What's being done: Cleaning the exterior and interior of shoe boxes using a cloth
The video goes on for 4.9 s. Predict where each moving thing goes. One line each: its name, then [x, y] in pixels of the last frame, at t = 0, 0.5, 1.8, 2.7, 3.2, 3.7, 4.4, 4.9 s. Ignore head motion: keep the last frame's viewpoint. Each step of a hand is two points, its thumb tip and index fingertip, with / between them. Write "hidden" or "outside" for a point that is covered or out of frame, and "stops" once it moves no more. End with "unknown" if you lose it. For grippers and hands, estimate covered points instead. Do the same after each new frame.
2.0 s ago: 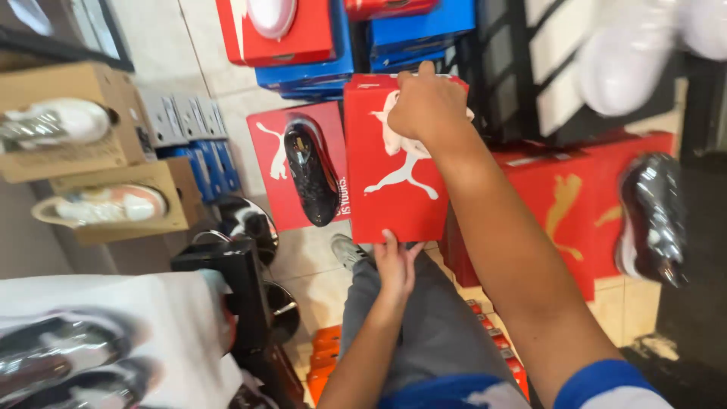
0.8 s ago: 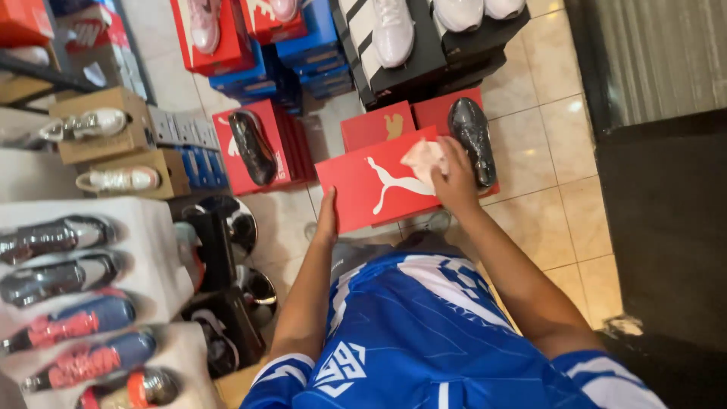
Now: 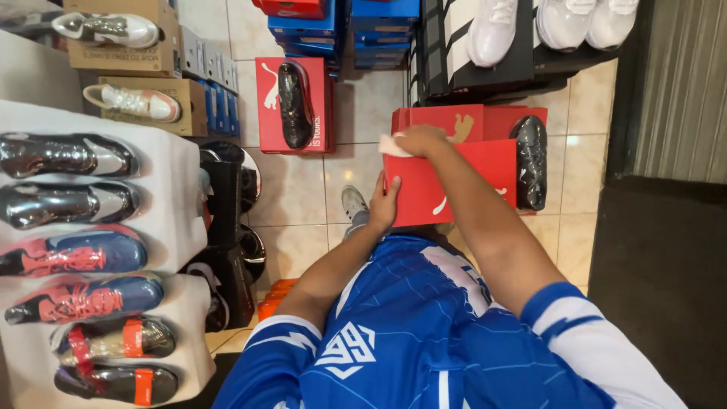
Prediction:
pale pink cloth: [393, 145] [411, 144] [503, 158] [481, 208] [442, 223] [365, 158] [397, 216] [377, 182]
red shoe box with white Puma logo: [450, 184] [443, 187] [446, 187] [463, 169] [464, 164] [449, 164] [460, 170] [464, 158]
left hand: [399, 175]/[384, 170] [396, 177]/[382, 172] [400, 178]/[386, 175] [422, 198]/[398, 188] [428, 230]/[424, 191] [372, 175]/[359, 161] [401, 212]/[396, 206] [381, 174]/[379, 170]
right hand: [398, 140]/[408, 138] [418, 145]/[427, 138] [498, 174]/[505, 154] [470, 208]/[474, 205] [446, 226]/[444, 211] [479, 158]/[507, 129] [498, 152]/[511, 132] [518, 133]/[527, 124]

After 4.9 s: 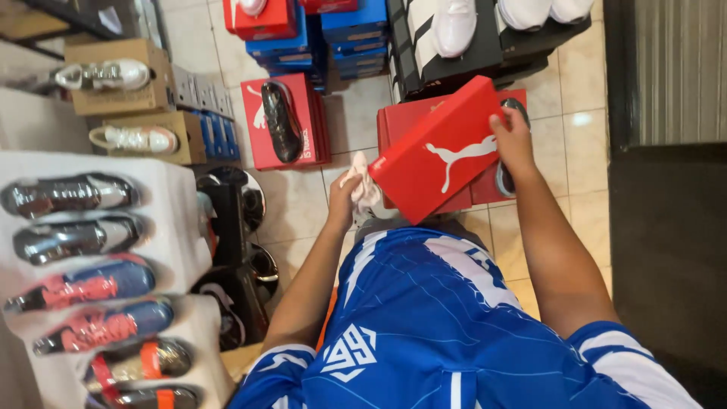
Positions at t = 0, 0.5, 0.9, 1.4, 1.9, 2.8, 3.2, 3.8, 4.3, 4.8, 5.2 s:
pale pink cloth: [362, 184] [498, 195] [506, 195] [494, 209] [477, 236] [321, 150] [394, 232] [437, 295] [515, 366] [495, 374] [472, 383]
red shoe box with white Puma logo: [441, 150] [474, 181] [472, 189] [476, 191] [471, 193] [449, 158] [440, 159] [451, 214] [489, 296] [468, 333] [446, 357]
left hand: [365, 176]/[364, 173] [498, 219]/[514, 198] [506, 212]/[525, 198] [495, 227]/[518, 213] [472, 258]/[491, 252] [317, 135]/[328, 139] [414, 200]/[402, 201] [427, 265]/[415, 257] [493, 349]/[475, 341] [470, 363]/[478, 363] [449, 380]/[451, 388]
right hand: [493, 119]/[502, 108] [519, 217]/[535, 203] [532, 231]/[542, 221] [537, 230]/[545, 216] [539, 229]/[546, 214] [491, 175]/[479, 156] [475, 138]/[493, 121] [483, 188]/[482, 164] [508, 266]/[491, 249] [475, 308]/[457, 289] [451, 342]/[436, 320]

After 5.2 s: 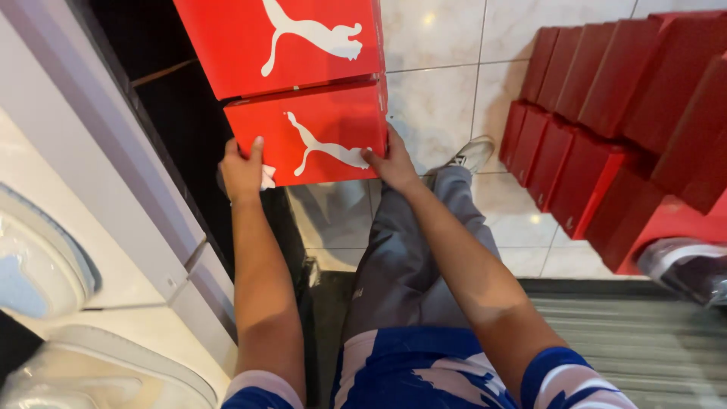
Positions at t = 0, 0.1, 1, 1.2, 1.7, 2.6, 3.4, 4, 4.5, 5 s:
pale pink cloth: [266, 177] [263, 176] [290, 187] [425, 239] outside outside outside outside outside outside
red shoe box with gold Puma logo: [699, 136] [699, 136] [699, 136] [699, 136] [699, 136] outside outside outside outside outside
left hand: [261, 140]/[243, 141] [256, 139]/[241, 139] [267, 166]/[266, 171] [400, 215]/[407, 221] outside outside outside outside outside outside
right hand: [351, 150]/[374, 120] [348, 149]/[373, 120] [407, 173]/[419, 144] [438, 256]/[451, 201] outside outside outside outside outside outside

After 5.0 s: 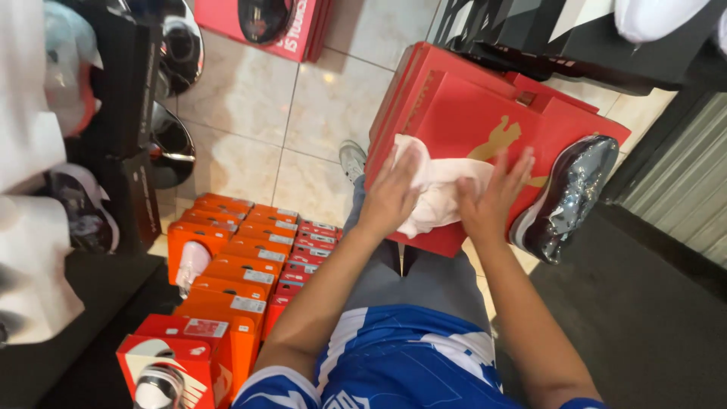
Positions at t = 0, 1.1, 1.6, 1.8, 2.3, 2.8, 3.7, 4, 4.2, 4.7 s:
pale pink cloth: [437, 190] [398, 219] [471, 239] [494, 223] [443, 265] [513, 321] [571, 181] [566, 193] [511, 253] [532, 246]
red shoe box with gold Puma logo: [460, 161] [458, 162] [473, 177] [473, 177] [465, 164] [525, 257] [511, 215] [508, 207] [501, 204] [500, 200]
left hand: [419, 182]/[418, 151] [395, 240]/[388, 227] [454, 270]/[446, 256] [471, 227]/[458, 222] [422, 188]/[396, 157] [477, 324]/[494, 264] [557, 196]/[572, 179] [557, 214]/[570, 202] [507, 259]/[521, 245] [527, 263]/[540, 249]
right hand: [453, 185]/[496, 155] [463, 174]/[499, 148] [481, 312]/[481, 260] [503, 214]/[520, 200] [467, 234]/[465, 219] [565, 380]/[553, 298] [589, 258]/[611, 228] [594, 253]/[609, 225] [588, 251]/[602, 224] [596, 250]/[608, 226]

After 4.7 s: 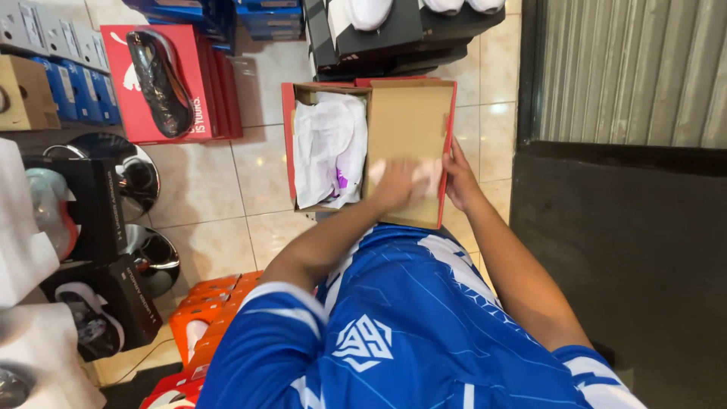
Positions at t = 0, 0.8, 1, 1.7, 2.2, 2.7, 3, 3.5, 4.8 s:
pale pink cloth: [416, 176] [283, 266] [312, 248] [338, 240] [446, 337] [433, 304] [412, 307] [385, 301] [401, 297]
red shoe box with gold Puma logo: [368, 152] [326, 149] [321, 151] [329, 173] [432, 286] [415, 274] [395, 280] [376, 274] [378, 277]
left hand: [420, 190]/[423, 176] [297, 251]/[287, 253] [312, 217]/[311, 210] [300, 241]/[320, 230] [412, 333]/[416, 325] [412, 304]/[411, 303] [394, 310]/[394, 308] [369, 304]/[363, 309] [393, 304]/[394, 305]
right hand: [445, 153]/[452, 136] [340, 152]/[337, 134] [340, 119]/[348, 76] [355, 133]/[347, 108] [455, 250]/[437, 236] [420, 261]/[411, 249] [400, 266]/[391, 255] [383, 256]/[375, 244] [408, 249]/[400, 242]

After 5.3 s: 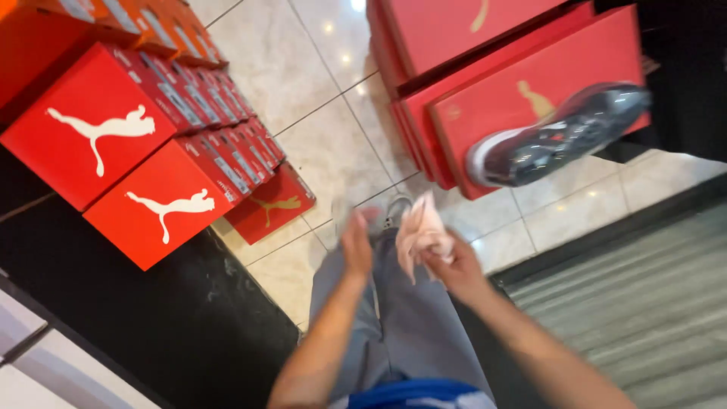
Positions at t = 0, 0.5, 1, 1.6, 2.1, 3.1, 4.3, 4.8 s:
pale pink cloth: [423, 233] outside outside outside outside outside outside outside
plastic-wrapped black shoe with white sole: [557, 136] [557, 136] [557, 136] [557, 136] [557, 136] [557, 136] outside outside
left hand: [362, 214]/[381, 216] outside outside outside outside outside outside outside
right hand: [419, 259]/[420, 247] outside outside outside outside outside outside outside

